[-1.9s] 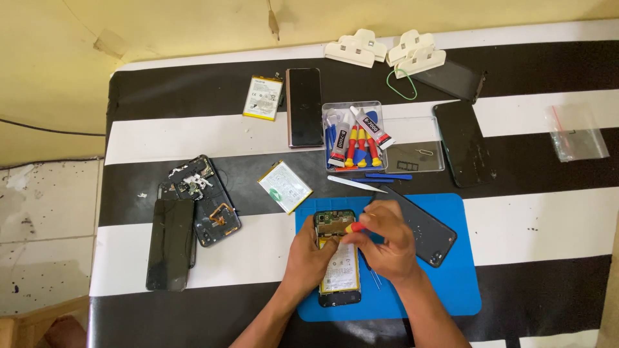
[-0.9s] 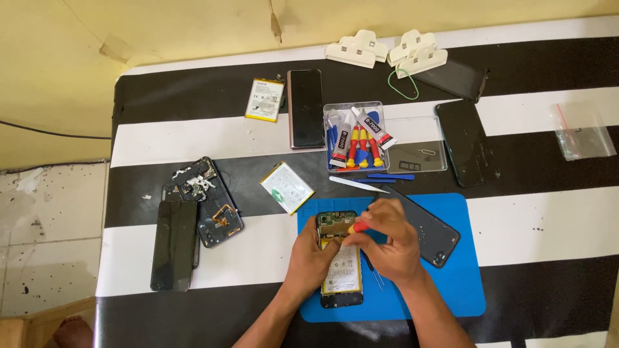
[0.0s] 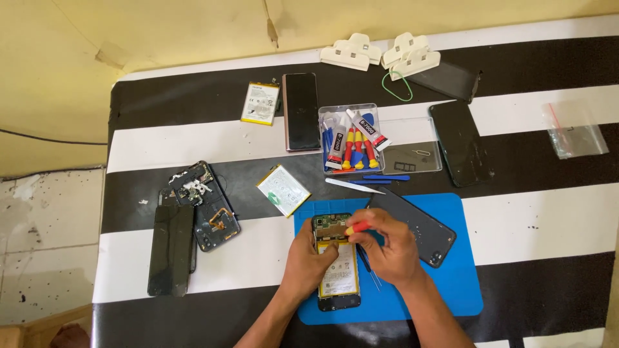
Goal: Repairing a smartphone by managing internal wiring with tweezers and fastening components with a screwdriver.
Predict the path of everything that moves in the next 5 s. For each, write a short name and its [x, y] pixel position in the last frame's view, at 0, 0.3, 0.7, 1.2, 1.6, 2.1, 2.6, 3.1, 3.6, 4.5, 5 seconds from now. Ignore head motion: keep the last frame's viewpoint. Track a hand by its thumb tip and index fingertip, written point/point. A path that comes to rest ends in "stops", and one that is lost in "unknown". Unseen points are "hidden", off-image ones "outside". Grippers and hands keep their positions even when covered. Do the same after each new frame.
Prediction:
opened smartphone with exposed battery: [337, 262] [336, 263] [337, 263] [337, 263] [337, 262] [337, 262] [337, 262] [336, 266] [335, 258] [319, 253] [321, 255]
red and yellow screwdriver: [356, 228] [349, 228] [350, 232] [347, 234] [347, 232] [348, 232] [345, 233] [337, 238] [413, 231] [362, 270] [378, 266]
metal tweezers: [374, 277] [374, 277] [374, 277] [374, 277] [374, 277] [374, 277] [374, 277] [374, 277] [374, 277] [374, 277] [382, 250]
left hand: [337, 243]/[332, 229] [336, 243]/[332, 228] [336, 243]/[331, 230] [323, 239]/[333, 233] [325, 238]/[332, 230] [324, 240]/[332, 230] [324, 239]/[331, 229] [326, 241]/[332, 234] [323, 236]/[332, 225] [308, 230]/[314, 218] [310, 233]/[315, 218]
right hand: [351, 236]/[353, 223] [346, 239]/[355, 215] [346, 241]/[356, 218] [350, 239]/[352, 225] [346, 240]/[354, 222] [352, 241]/[355, 227] [342, 246]/[351, 228] [345, 242]/[347, 232] [399, 240]/[451, 208] [362, 264]/[375, 257] [374, 269]/[381, 245]

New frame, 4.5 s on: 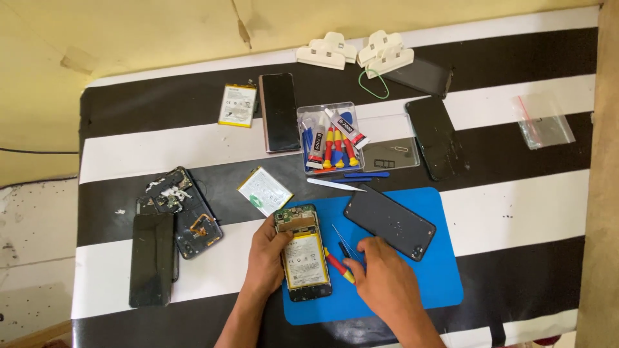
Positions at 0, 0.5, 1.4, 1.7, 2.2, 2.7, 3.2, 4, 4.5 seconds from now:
metal tweezers: [346, 245] [353, 249] [396, 237] [397, 245] [408, 228] [423, 244] [444, 231] [410, 188] [410, 192]
left hand: [291, 231]/[297, 218] [293, 234]/[297, 219] [293, 233]/[299, 217] [295, 232]/[301, 217] [293, 229]/[297, 214] [294, 231]/[298, 218] [295, 230]/[299, 216] [307, 233]/[299, 209] [307, 233]/[298, 208]
right hand: [346, 262]/[358, 253] [358, 266]/[364, 242] [381, 255]/[380, 250] [389, 255]/[392, 250] [392, 256]/[398, 235] [401, 255]/[402, 245] [407, 245]/[409, 231] [392, 210]/[400, 204] [387, 209]/[395, 209]

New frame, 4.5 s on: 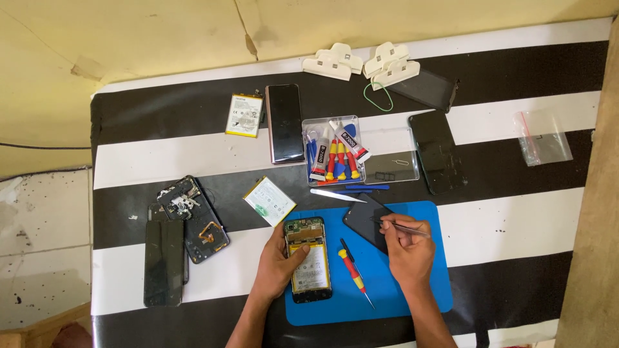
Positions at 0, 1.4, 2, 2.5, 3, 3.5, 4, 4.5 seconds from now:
opened smartphone with exposed battery: [309, 259] [315, 253] [315, 255] [324, 262] stops
metal tweezers: [405, 229] [372, 234] [366, 235] [354, 239] [352, 239] [351, 240] [349, 243] [355, 241]
left hand: [309, 247]/[301, 220] [319, 238]/[313, 218] [321, 243]/[313, 221] [319, 257]/[324, 222] [321, 257]/[326, 222] [321, 258]/[326, 223] [312, 249]/[325, 223] [313, 241]/[323, 216]
right hand: [386, 225]/[393, 225] [358, 237]/[366, 228] [359, 237]/[363, 227] [345, 242]/[357, 237] [344, 244]/[355, 234] [344, 244]/[356, 239] [341, 247]/[354, 241] [347, 246]/[361, 241]

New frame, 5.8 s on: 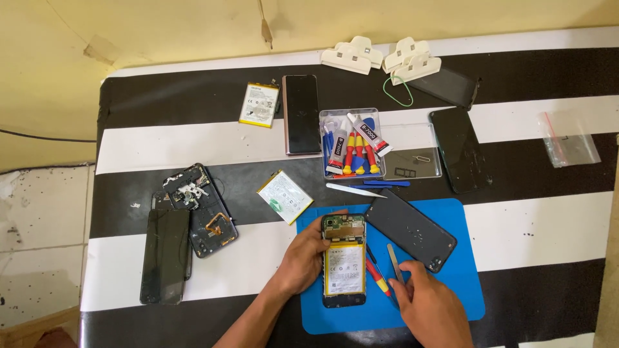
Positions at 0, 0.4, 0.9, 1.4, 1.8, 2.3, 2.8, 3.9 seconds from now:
opened smartphone with exposed battery: [344, 261] [338, 250] [328, 241] stops
metal tweezers: [396, 268] [392, 259] [394, 268] [358, 315] [355, 313] [355, 314] [368, 306] [354, 225]
left hand: [328, 243]/[345, 213] [328, 224]/[336, 203] [316, 223]/[319, 195] [315, 226]/[319, 196] [314, 226]/[319, 196] [315, 226]/[319, 195] [308, 222]/[320, 196] [318, 250]/[329, 196]
right hand: [390, 284]/[401, 269] [377, 288]/[385, 272] [398, 288]/[405, 267] [351, 326]/[350, 311] [350, 323]/[346, 309] [350, 325]/[347, 311] [362, 318]/[366, 303] [345, 230]/[356, 227]

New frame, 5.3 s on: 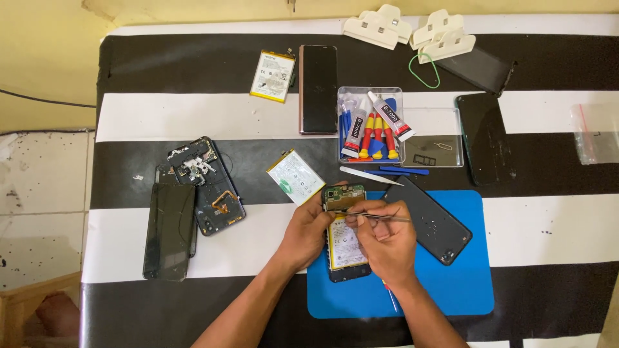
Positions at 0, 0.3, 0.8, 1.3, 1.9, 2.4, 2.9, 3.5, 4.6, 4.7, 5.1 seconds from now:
red and yellow screwdriver: [389, 289] [389, 289] [389, 289] [389, 289] [415, 279] [430, 219] [394, 203] [389, 206] [387, 241] stops
metal tweezers: [375, 216] [381, 215] [404, 280] [359, 299] stops
left hand: [334, 219]/[346, 185] [332, 219]/[342, 182] [335, 214]/[345, 185] [337, 216]/[345, 186] [335, 219]/[350, 188] [341, 233]/[350, 188] [342, 233]/[353, 191] [340, 234]/[352, 198] [343, 232]/[354, 195] stops
right hand: [361, 218]/[371, 214] [367, 218]/[380, 215] [392, 284]/[394, 267] [361, 289]/[372, 277] [388, 286]/[402, 241] [367, 221]/[393, 182] [381, 211]/[424, 192] [369, 211]/[411, 194] [354, 222]/[359, 208] [347, 222]/[362, 213] [342, 223]/[364, 205]

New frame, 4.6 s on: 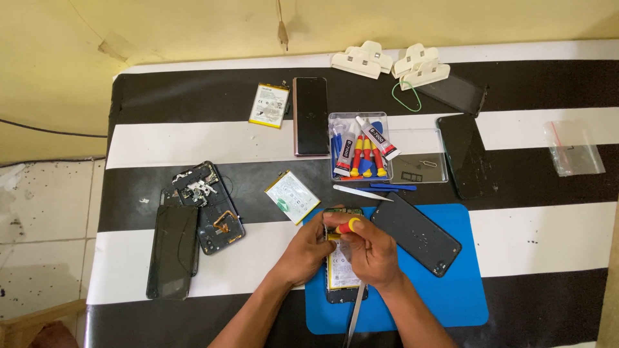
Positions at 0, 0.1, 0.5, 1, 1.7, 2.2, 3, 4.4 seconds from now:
left hand: [337, 246]/[346, 211] [341, 245]/[347, 212] [338, 244]/[346, 212] [333, 250]/[344, 218] [337, 249]/[348, 222] [336, 251]/[345, 228] [338, 248]/[350, 220] [336, 254]/[346, 230]
right hand: [346, 235]/[348, 220] [340, 236]/[352, 225] [335, 237]/[353, 218] [341, 227]/[359, 202] [337, 227]/[334, 220] [341, 228]/[347, 219] [330, 234]/[342, 210] [341, 229]/[352, 209]

